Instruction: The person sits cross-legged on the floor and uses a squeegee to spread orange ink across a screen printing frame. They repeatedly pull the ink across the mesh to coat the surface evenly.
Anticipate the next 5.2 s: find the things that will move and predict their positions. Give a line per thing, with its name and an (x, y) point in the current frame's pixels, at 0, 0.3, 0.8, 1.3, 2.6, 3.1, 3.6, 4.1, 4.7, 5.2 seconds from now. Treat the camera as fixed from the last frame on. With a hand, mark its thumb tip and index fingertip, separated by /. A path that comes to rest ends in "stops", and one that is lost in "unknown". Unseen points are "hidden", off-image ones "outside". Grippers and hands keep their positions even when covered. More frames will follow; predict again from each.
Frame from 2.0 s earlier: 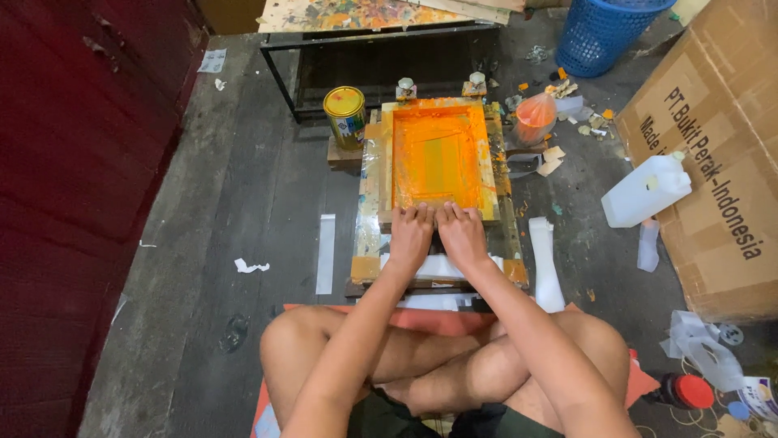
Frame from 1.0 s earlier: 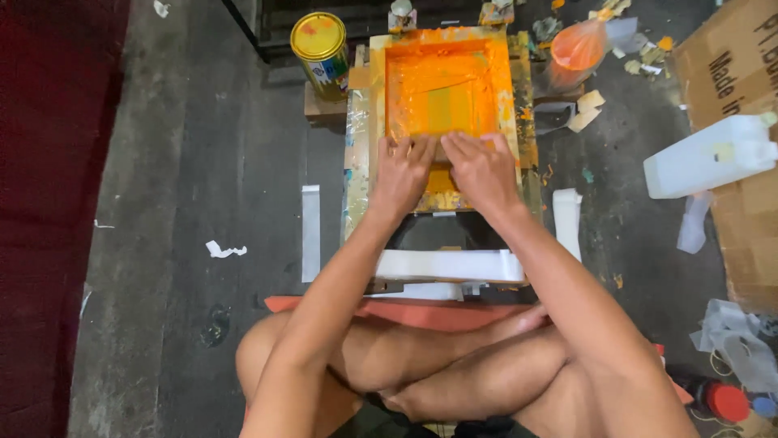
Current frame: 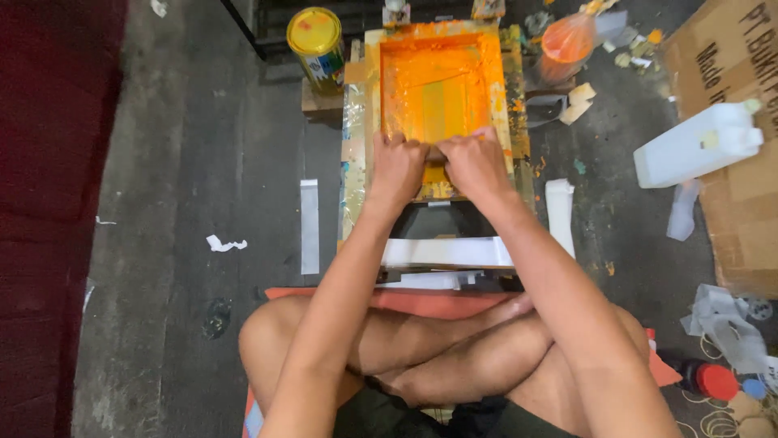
wooden squeegee: (434, 152) (435, 179) (437, 187) (436, 191) (434, 190) (434, 160) (433, 99) (433, 140) (434, 184) (436, 189)
left hand: (419, 154)/(423, 157) (416, 182)/(425, 180) (423, 188)/(426, 191) (427, 203)/(433, 189) (426, 202)/(432, 183) (420, 161)/(428, 150) (418, 103)/(424, 88) (420, 138)/(424, 143) (418, 184)/(428, 187) (425, 195)/(428, 194)
right hand: (451, 158)/(443, 157) (455, 189)/(450, 187) (456, 190)/(448, 193) (449, 198)/(441, 191) (450, 202)/(438, 185) (450, 171)/(437, 151) (445, 99)/(435, 87) (452, 139)/(438, 136) (459, 190)/(446, 185) (454, 200)/(440, 185)

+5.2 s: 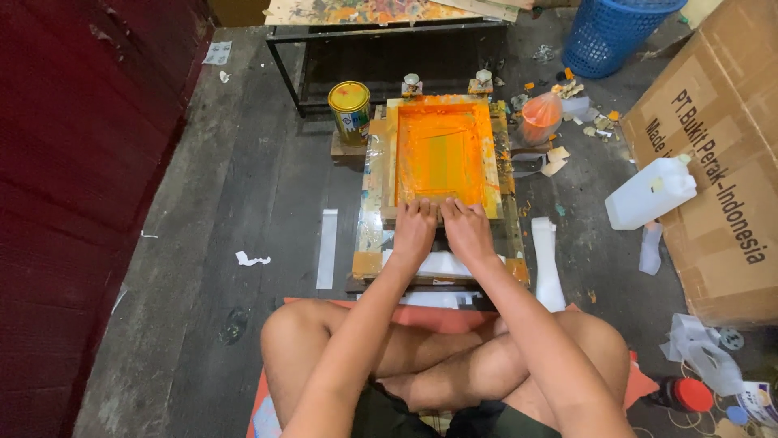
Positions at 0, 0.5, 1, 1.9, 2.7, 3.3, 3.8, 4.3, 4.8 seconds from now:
wooden squeegee: (439, 208) (438, 208) (438, 209) (438, 208) (432, 144) (437, 172) (438, 206) stops
left hand: (430, 212)/(432, 212) (431, 213)/(433, 210) (429, 215)/(434, 204) (431, 214)/(433, 200) (423, 141)/(428, 136) (425, 172)/(429, 172) (427, 214)/(429, 210) (429, 224)/(434, 208) (430, 227)/(434, 206)
right hand: (454, 218)/(442, 205) (451, 224)/(442, 207) (452, 224)/(442, 207) (450, 222)/(442, 203) (442, 146)/(437, 139) (449, 172)/(439, 169) (458, 212)/(445, 205) (452, 227)/(444, 204) (451, 221)/(442, 207)

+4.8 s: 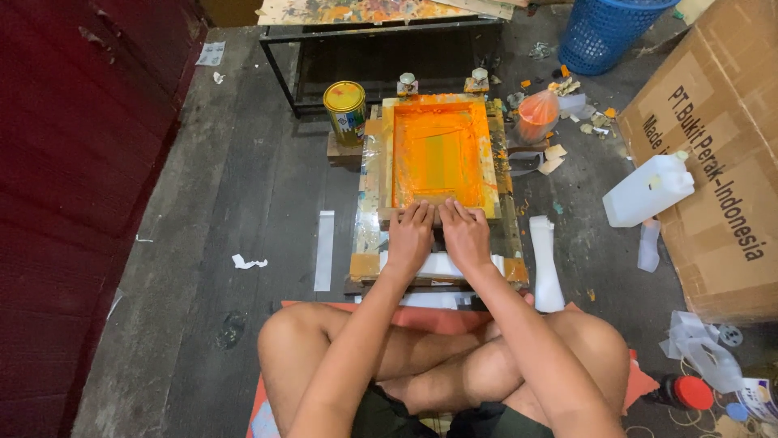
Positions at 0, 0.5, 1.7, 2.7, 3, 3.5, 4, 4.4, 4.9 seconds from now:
wooden squeegee: (435, 211) (436, 211) (435, 152) (438, 192) (438, 206) stops
left hand: (429, 228)/(432, 207) (429, 229)/(432, 207) (423, 155)/(428, 145) (423, 195)/(427, 196) (423, 212)/(428, 210) (428, 223)/(430, 218) (427, 221)/(433, 209) stops
right hand: (449, 222)/(440, 208) (450, 221)/(440, 208) (447, 154)/(440, 145) (454, 199)/(442, 191) (457, 212)/(441, 202) (444, 228)/(440, 212) (442, 228)/(441, 213) (445, 222)/(440, 213) (446, 221)/(441, 212)

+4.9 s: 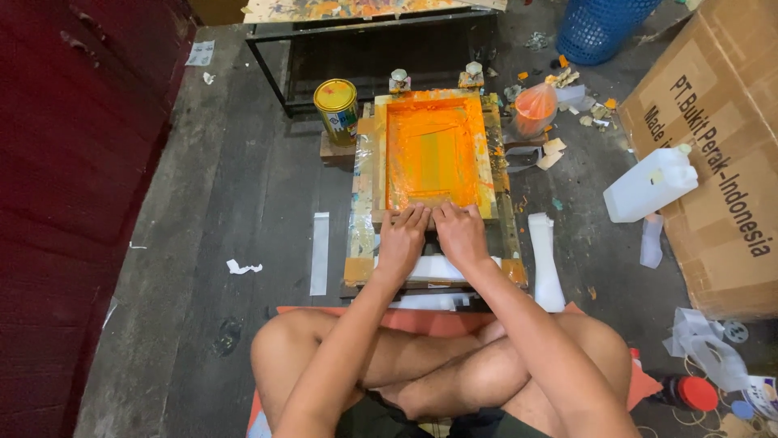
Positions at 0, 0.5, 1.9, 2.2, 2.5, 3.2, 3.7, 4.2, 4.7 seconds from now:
wooden squeegee: (430, 213) (433, 200) (432, 200) (432, 206) (431, 209) (430, 210) (430, 209) (430, 208) (430, 169)
left hand: (422, 225)/(430, 209) (421, 204)/(427, 197) (419, 211)/(421, 207) (422, 221)/(421, 211) (423, 230)/(426, 207) (426, 233)/(427, 207) (425, 232)/(428, 208) (422, 223)/(429, 203) (421, 171)/(428, 162)
right hand: (443, 223)/(438, 214) (443, 202)/(439, 200) (447, 206)/(440, 202) (446, 215)/(439, 206) (444, 218)/(436, 203) (442, 223)/(434, 207) (444, 223)/(432, 208) (444, 220)/(431, 205) (440, 176)/(430, 165)

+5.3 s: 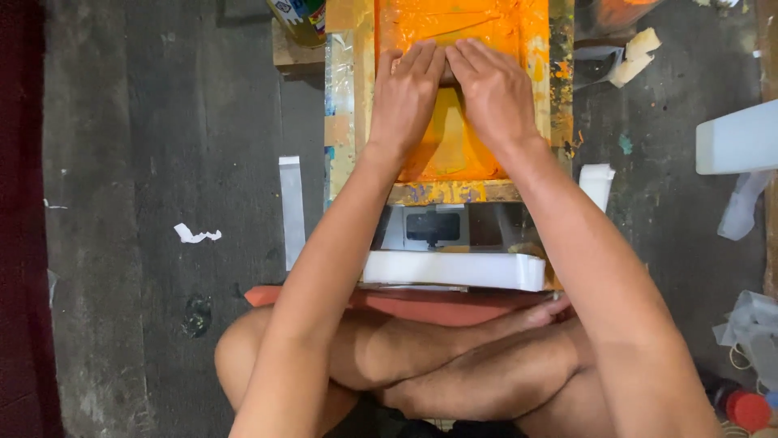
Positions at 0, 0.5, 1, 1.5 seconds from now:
wooden squeegee: (446, 66) (450, 161) (449, 193) (449, 192)
left hand: (427, 70)/(440, 58) (427, 162)/(437, 163) (424, 191)/(435, 189) (437, 210)/(446, 182)
right hand: (462, 76)/(448, 49) (475, 175)/(461, 172) (480, 215)/(456, 194) (473, 225)/(453, 200)

